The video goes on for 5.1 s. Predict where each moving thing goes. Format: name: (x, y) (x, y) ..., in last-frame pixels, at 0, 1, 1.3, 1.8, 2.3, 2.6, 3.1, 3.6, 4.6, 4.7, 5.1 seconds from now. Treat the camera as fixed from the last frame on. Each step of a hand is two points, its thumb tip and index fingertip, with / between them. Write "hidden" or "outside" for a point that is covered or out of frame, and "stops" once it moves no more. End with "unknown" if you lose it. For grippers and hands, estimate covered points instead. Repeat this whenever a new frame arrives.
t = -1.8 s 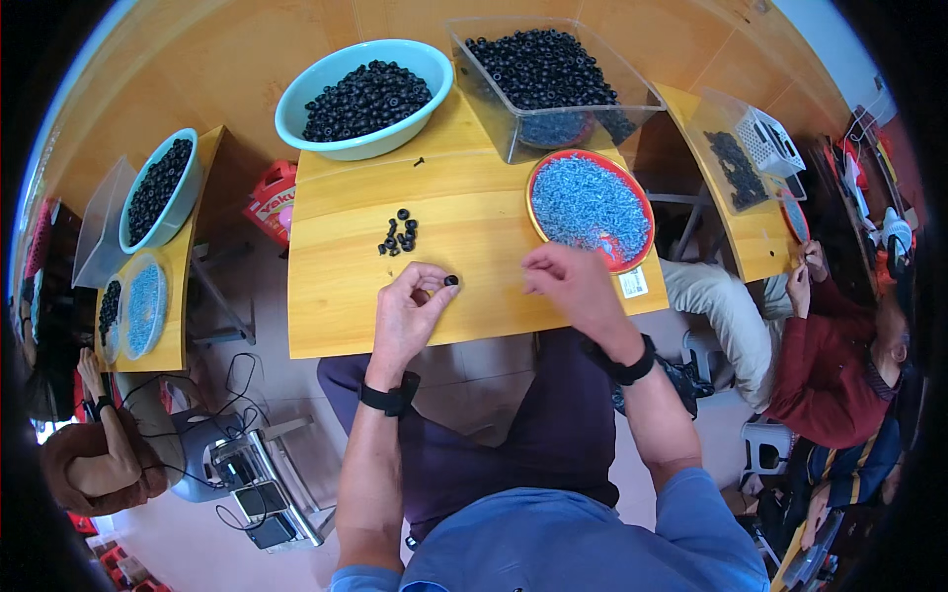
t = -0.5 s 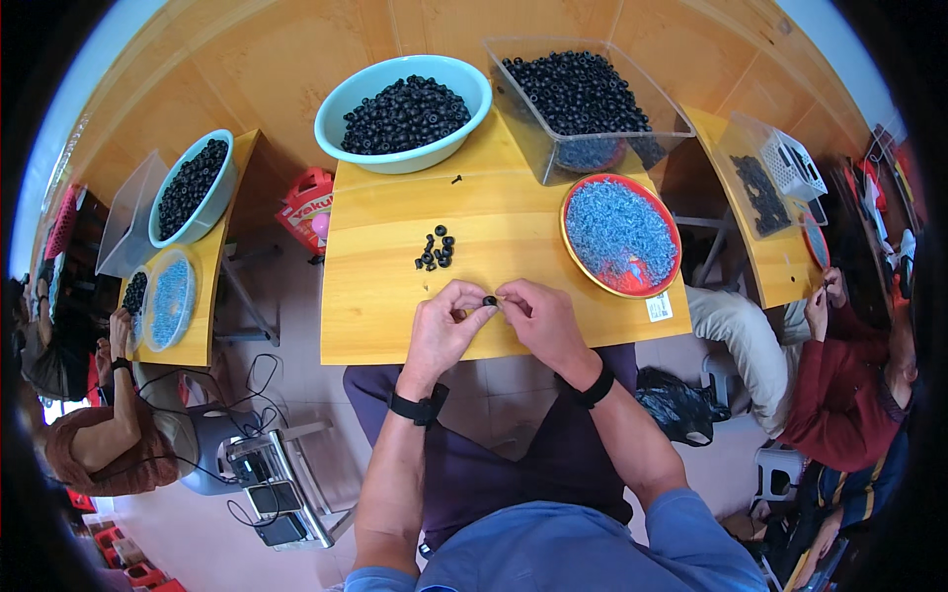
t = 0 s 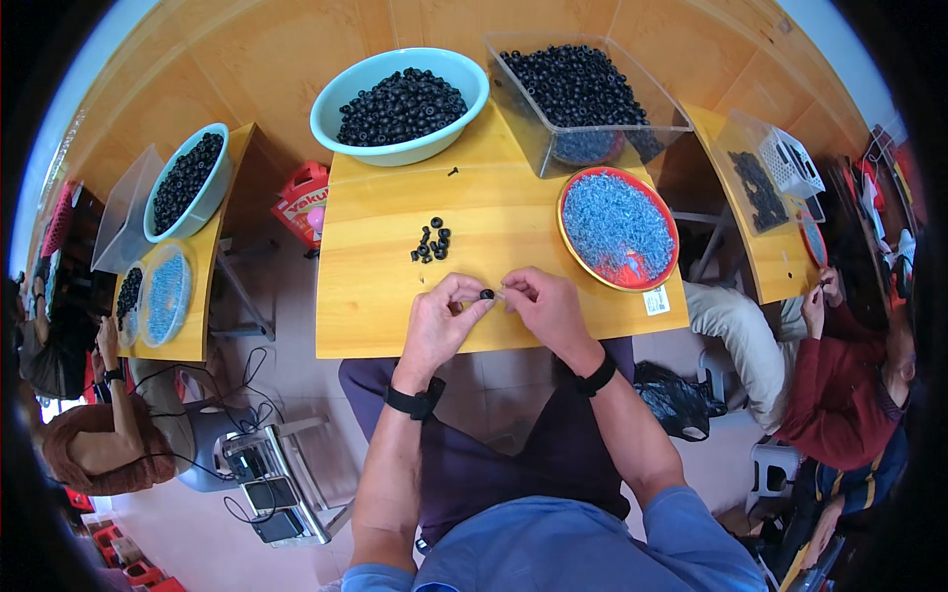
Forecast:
small black plastic wheel: (486, 295) (486, 292) (487, 290) (428, 268) (429, 266) (456, 273) (467, 277) stops
small black pin: hidden hidden hidden hidden (447, 265) (468, 270) (476, 273) (480, 270) hidden hidden hidden
left hand: (488, 300)/(478, 291) (488, 298)/(480, 287) (491, 298)/(482, 288) (433, 272)/(420, 266) (436, 271)/(422, 264) (460, 278)/(451, 269) (468, 283)/(460, 272) (469, 284)/(462, 273) (475, 286)/(468, 285) (473, 285)/(466, 284) (471, 283)/(463, 277)
right hand: (504, 291)/(508, 283) (499, 292)/(496, 285) (493, 285)/(496, 282) (452, 251)/(449, 244) (454, 265)/(455, 261) (473, 275)/(474, 265) (480, 276)/(478, 263) (490, 272)/(486, 261) (484, 275)/(480, 272) stops

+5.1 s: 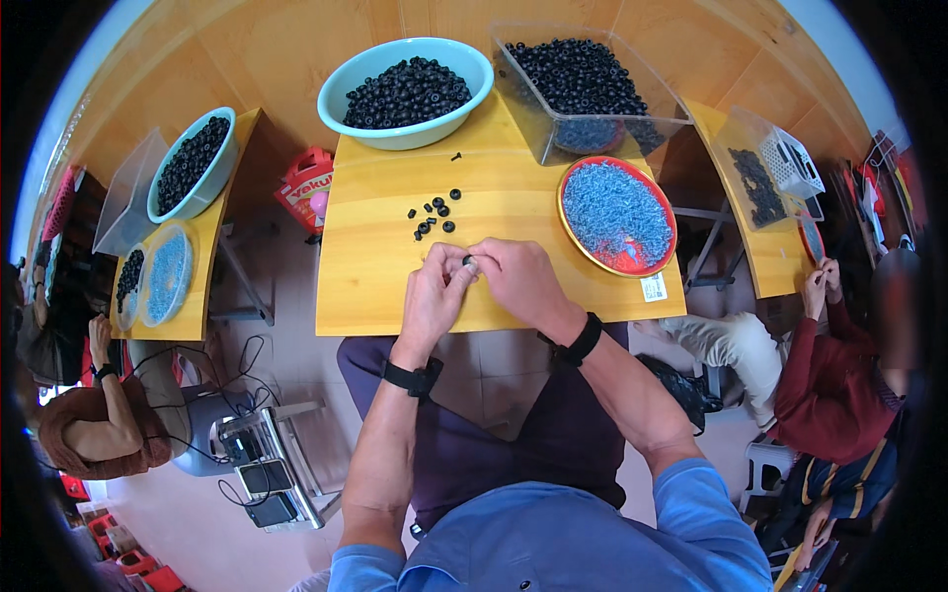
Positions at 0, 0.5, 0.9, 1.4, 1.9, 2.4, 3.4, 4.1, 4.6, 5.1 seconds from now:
small black plastic wheel: (424, 226) (424, 226) (424, 226) (424, 226) (424, 226) (424, 226) (424, 226) (424, 226) (421, 226) (440, 259)
left hand: (472, 265)/(464, 259) (481, 272)/(469, 253) (485, 277)/(473, 259) (479, 279)/(467, 272) (475, 260)/(456, 258) (470, 261)/(454, 253) (423, 152)/(415, 140) (417, 248)/(400, 230) (420, 240)/(407, 230) (435, 269)/(429, 257)
right hand: (482, 259)/(477, 255) (479, 261)/(481, 253) (480, 267)/(482, 261) (474, 272)/(478, 270) (476, 254)/(482, 257) (470, 255)/(476, 258) (483, 266)/(489, 273) (469, 280)/(477, 285) (471, 271)/(479, 278) (470, 264)/(479, 268)

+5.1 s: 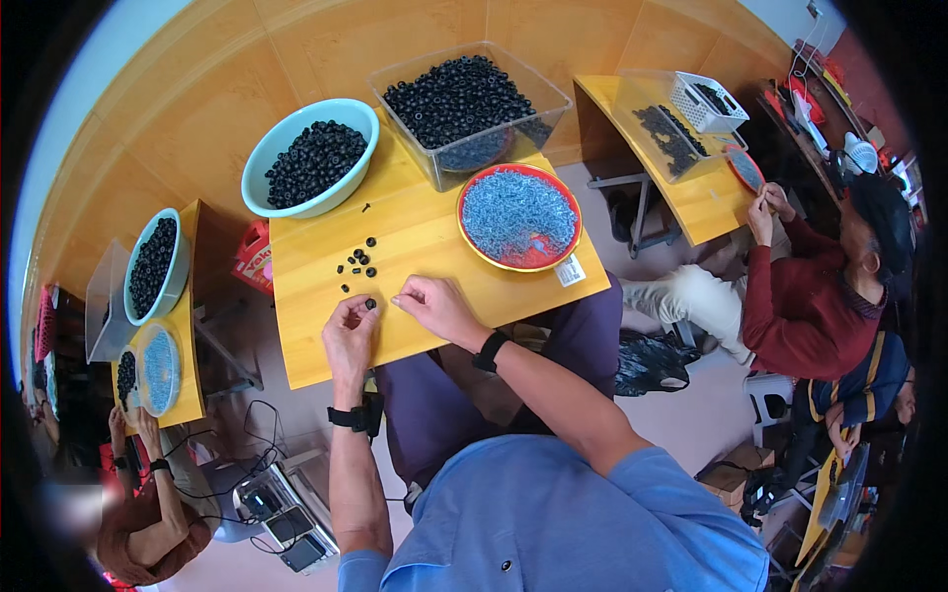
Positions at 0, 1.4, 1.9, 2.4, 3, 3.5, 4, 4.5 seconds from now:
small black plastic wheel: (370, 303) (400, 300) stops
small bluish metal spring: hidden hidden hidden (528, 241) (426, 296) (414, 301) stops
left hand: (374, 311)/(366, 302) (404, 308)/(397, 300) (408, 306)/(403, 300) unknown
right hand: (399, 299)/(409, 301) (406, 301)/(410, 295) (538, 244)/(535, 246) (538, 241)/(530, 237) (430, 296)/(426, 288) (418, 302)/(415, 291) (423, 293)/(425, 291) (424, 296)/(420, 291)

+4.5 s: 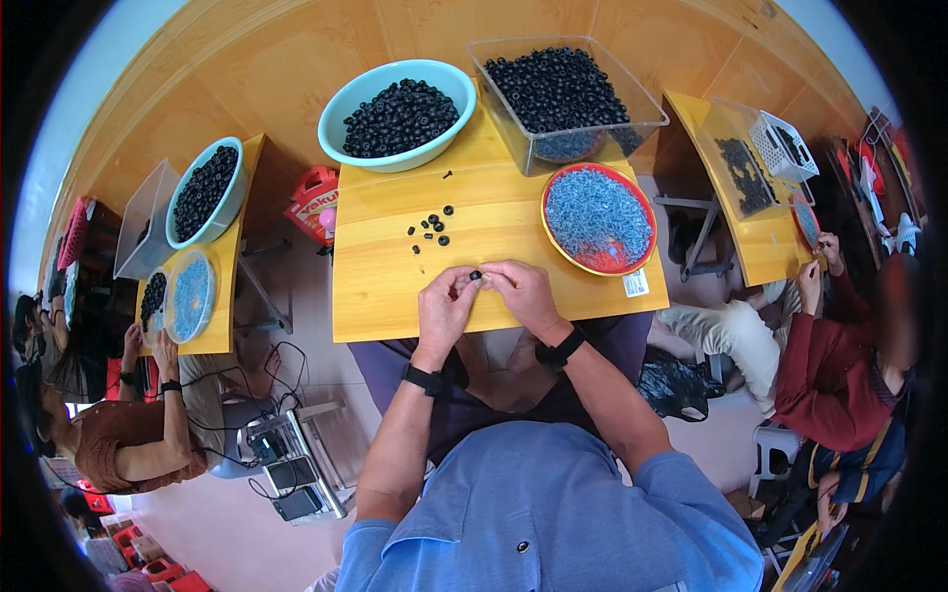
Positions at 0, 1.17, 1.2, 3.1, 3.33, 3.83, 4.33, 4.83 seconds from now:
right hand: (489, 273)/(485, 268) (485, 257)/(486, 258) (481, 253)/(483, 253) (491, 272)/(488, 265) stops

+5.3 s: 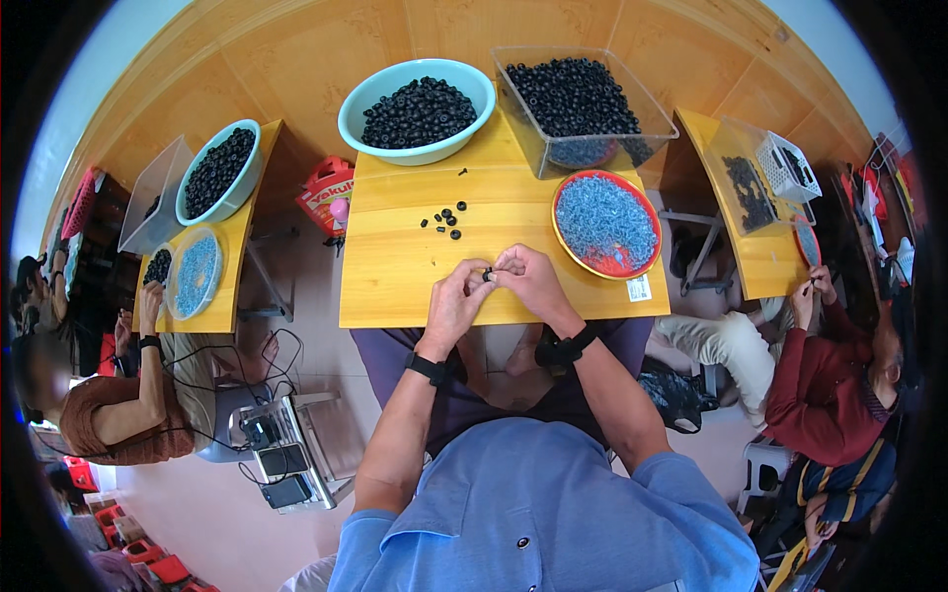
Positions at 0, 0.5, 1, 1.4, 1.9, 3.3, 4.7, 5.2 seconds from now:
small black plastic wheel: (455, 234) (455, 234) (455, 234) (455, 234) (455, 234) (480, 270) stops
small bluish metal spring: hidden hidden hidden hidden hidden hidden (610, 247) (561, 260)
left hand: (494, 283)/(486, 266) (495, 285)/(490, 268) (495, 289)/(489, 275) (493, 289)/(484, 279) (494, 280)/(490, 273) (475, 275)/(473, 266) stops
right hand: (495, 275)/(498, 267) (494, 276)/(498, 273) (496, 281)/(499, 279) (492, 280)/(499, 282) (503, 211)/(503, 202) (488, 278)/(487, 269) (617, 252)/(612, 246) (565, 263)/(562, 253)

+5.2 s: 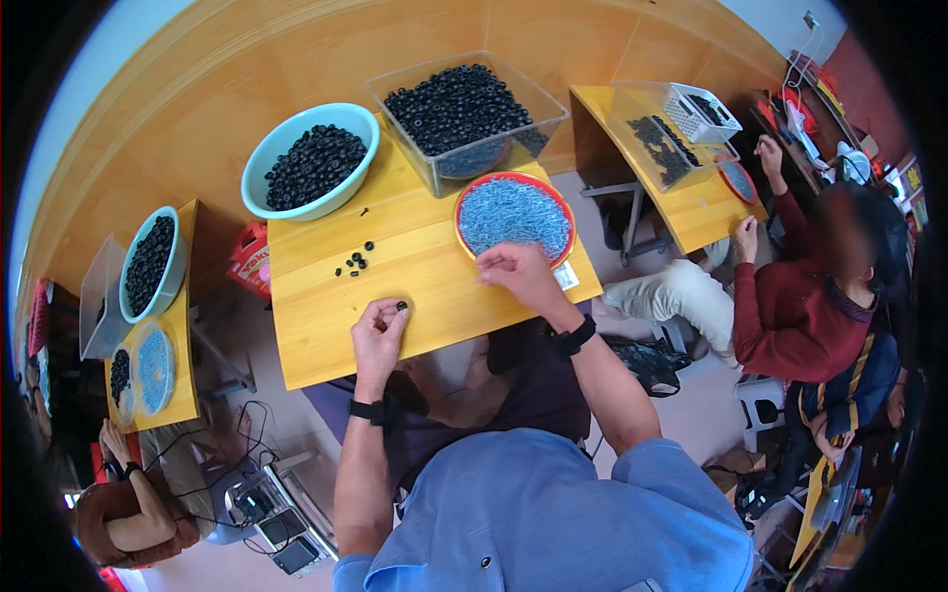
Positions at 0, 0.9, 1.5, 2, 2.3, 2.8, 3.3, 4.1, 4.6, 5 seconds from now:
small bluish metal spring: (478, 272) hidden hidden hidden hidden hidden (412, 300) (417, 307) hidden hidden
right hand: (483, 274)/(479, 264) (418, 303)/(412, 293) (424, 304)/(415, 295) (424, 305)/(417, 293) (420, 306)/(416, 295) (418, 307)/(415, 297) (418, 305)/(416, 296) (421, 305)/(421, 302) (420, 302)/(417, 298) (416, 304)/(414, 298)

